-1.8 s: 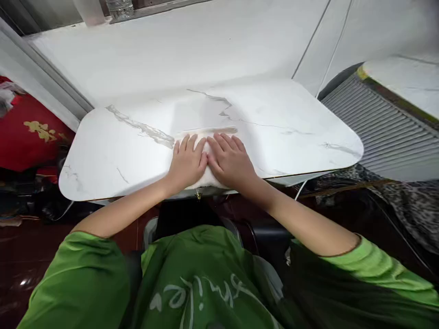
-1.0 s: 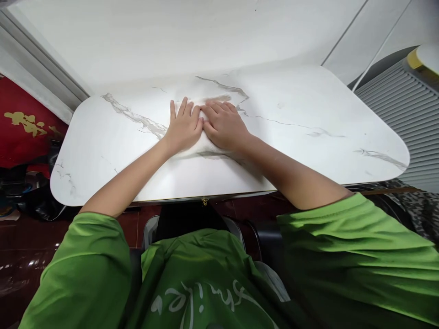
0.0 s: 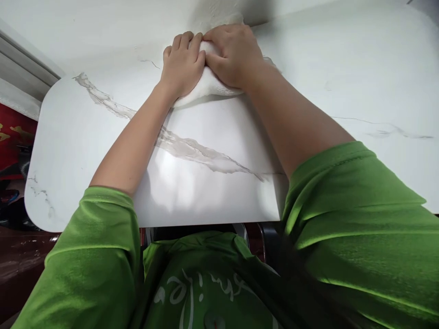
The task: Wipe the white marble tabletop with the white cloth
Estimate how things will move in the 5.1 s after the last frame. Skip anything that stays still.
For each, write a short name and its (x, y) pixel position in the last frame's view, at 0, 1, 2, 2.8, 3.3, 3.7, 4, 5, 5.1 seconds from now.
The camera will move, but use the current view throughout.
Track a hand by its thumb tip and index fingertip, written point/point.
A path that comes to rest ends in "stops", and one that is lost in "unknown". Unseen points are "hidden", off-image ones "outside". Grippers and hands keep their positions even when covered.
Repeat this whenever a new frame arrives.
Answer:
white cloth: (208, 62) (208, 70) (194, 153) (185, 152) (175, 115) (173, 94) (176, 86) (187, 76) (188, 76)
left hand: (198, 54)/(204, 40) (200, 64)/(201, 47) (194, 141)/(197, 125) (184, 140)/(186, 124) (171, 105)/(179, 97) (166, 88)/(174, 81) (169, 82)/(176, 72) (179, 62)/(185, 72) (178, 63)/(186, 66)
right hand: (207, 55)/(199, 44) (207, 64)/(201, 51) (194, 146)/(186, 123) (185, 144)/(177, 124) (175, 108)/(169, 100) (173, 89)/(167, 84) (179, 80)/(173, 75) unknown

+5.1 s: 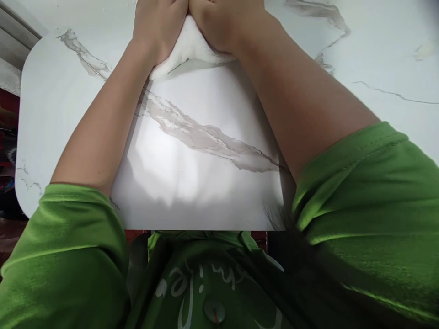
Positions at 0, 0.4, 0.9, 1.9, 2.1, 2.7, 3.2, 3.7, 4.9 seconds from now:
white cloth: (192, 22) (178, 31) (170, 83) (167, 165) (168, 164) (159, 144) (145, 89) (142, 57) (144, 35)
left hand: outside/(191, 4) (165, 21)/(173, 2) (165, 72)/(168, 54) (161, 162)/(162, 133) (160, 159)/(163, 131) (154, 131)/(154, 109) (145, 77)/(147, 64) (131, 52)/(135, 37) (132, 28)/(136, 10)
right hand: outside (180, 18)/(172, 6) (166, 72)/(158, 57) (164, 166)/(161, 133) (164, 164)/(158, 132) (154, 136)/(145, 113) (136, 78)/(136, 73) (133, 46)/(135, 40) (139, 18)/(137, 12)

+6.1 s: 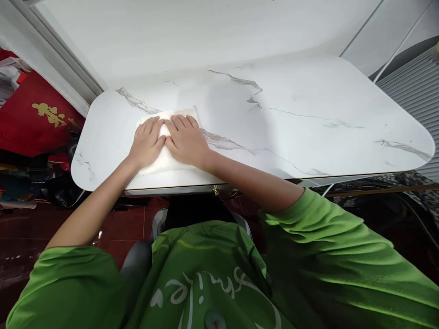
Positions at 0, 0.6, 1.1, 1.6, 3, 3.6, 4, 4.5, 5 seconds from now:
white cloth: (167, 141) (148, 164) (141, 155) (139, 123) (143, 95) (143, 112) (137, 139) (119, 174) (101, 171)
left hand: (166, 134)/(167, 122) (144, 156)/(148, 142) (136, 143)/(137, 132) (137, 109)/(137, 107) (137, 88)/(139, 81) (139, 105)/(139, 97) (133, 131)/(136, 123) (111, 168)/(115, 154) (90, 164)/(97, 152)
right hand: (167, 135)/(164, 123) (146, 160)/(144, 144) (141, 143)/(136, 138) (133, 114)/(135, 111) (144, 84)/(141, 83) (140, 100)/(142, 102) (139, 132)/(137, 124) (116, 171)/(117, 152) (93, 169)/(95, 152)

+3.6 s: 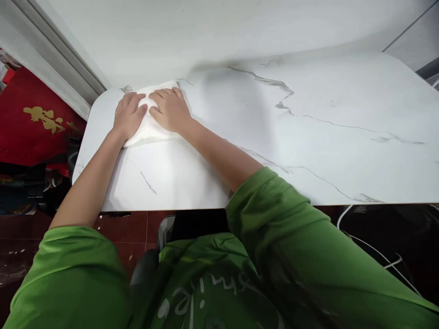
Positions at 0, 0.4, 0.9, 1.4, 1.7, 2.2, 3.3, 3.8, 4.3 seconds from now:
white cloth: (150, 113) (145, 146) (126, 189) (105, 185) (101, 169) (112, 132) (124, 97) (123, 96) (125, 105)
left hand: (146, 106)/(146, 97) (141, 139)/(143, 128) (117, 184)/(121, 165) (92, 177)/(100, 162) (93, 159)/(99, 148) (106, 121)/(111, 115) (118, 85)/(119, 83) (116, 85)/(119, 81) (120, 96)/(122, 87)
right hand: (148, 101)/(149, 102) (148, 140)/(145, 128) (123, 188)/(123, 163) (96, 183)/(98, 162) (96, 164)/(96, 148) (102, 124)/(105, 119) (124, 89)/(124, 85) (124, 87)/(122, 81) (123, 95)/(124, 89)

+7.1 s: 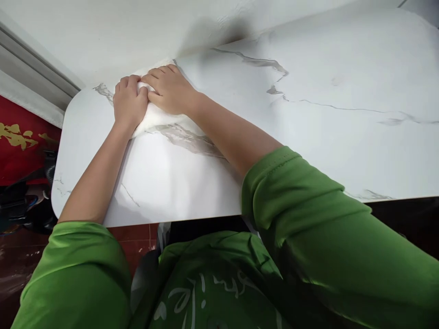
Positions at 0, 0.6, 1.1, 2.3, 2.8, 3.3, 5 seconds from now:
white cloth: (149, 99) (148, 83) (148, 83) (223, 188) (225, 180) (215, 133) (206, 66)
left hand: (141, 92)/(141, 82) (136, 71)/(139, 67) unknown
right hand: (146, 87)/(144, 91) (147, 72)/(142, 68) (151, 72)/(143, 69) (230, 187)/(204, 159) (231, 169)/(207, 143) (217, 118)/(199, 108) (213, 49)/(205, 49)

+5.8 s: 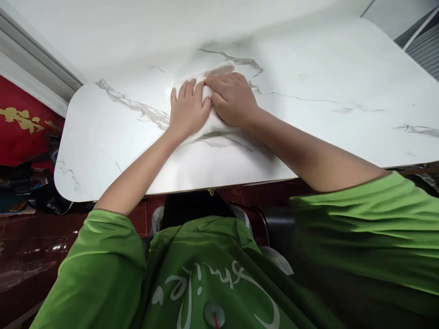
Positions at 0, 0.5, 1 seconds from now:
white cloth: (208, 104) (240, 152) (264, 159)
left hand: (206, 98)/(208, 83) (245, 146)/(243, 124) (276, 156)/(271, 132)
right hand: (212, 95)/(199, 92) (251, 145)/(231, 120) (281, 155)/(262, 123)

